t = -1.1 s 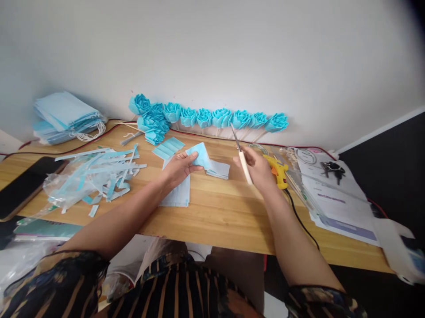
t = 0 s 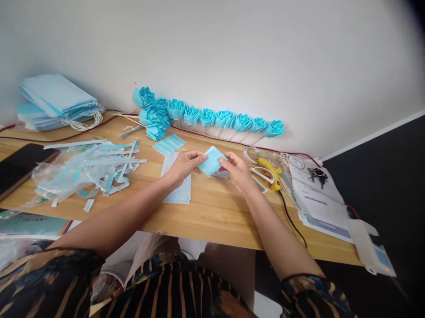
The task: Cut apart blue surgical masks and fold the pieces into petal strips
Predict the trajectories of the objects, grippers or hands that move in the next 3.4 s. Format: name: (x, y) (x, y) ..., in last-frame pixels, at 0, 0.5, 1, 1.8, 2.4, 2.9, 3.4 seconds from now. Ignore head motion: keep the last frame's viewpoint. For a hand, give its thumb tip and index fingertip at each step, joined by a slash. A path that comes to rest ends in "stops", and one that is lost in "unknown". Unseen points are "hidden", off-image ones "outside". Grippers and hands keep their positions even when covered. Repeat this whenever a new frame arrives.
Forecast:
blue mask piece: (212, 162) (214, 171) (230, 168) (215, 172) (215, 173) (215, 165) (227, 158)
white mask layer piece: hidden (205, 177) (209, 162) hidden hidden hidden (207, 162)
left hand: (210, 157)/(208, 162) (213, 161)/(209, 168) (208, 156)/(205, 160) (216, 164)/(217, 167) (216, 165)/(215, 168) (216, 162)/(212, 165) (212, 157)/(208, 162)
right hand: (219, 157)/(218, 157) (219, 162)/(217, 166) (234, 158)/(229, 155) (218, 164)/(218, 165) (219, 163)/(218, 166) (223, 160)/(219, 162) (241, 154)/(234, 151)

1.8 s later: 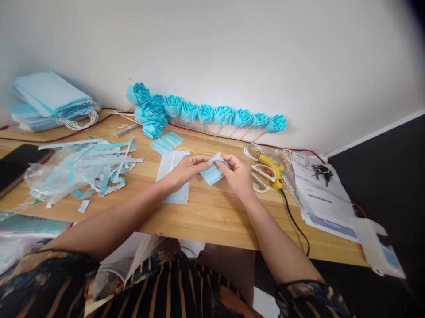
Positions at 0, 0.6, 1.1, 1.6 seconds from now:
blue mask piece: (214, 170) (214, 171) (213, 163) (226, 155)
left hand: (214, 162)/(216, 165) (214, 164)/(213, 167) (213, 160)/(210, 164) (210, 155)/(206, 160)
right hand: (216, 162)/(216, 164) (217, 161)/(217, 164) (221, 158)/(218, 160) (240, 152)/(233, 148)

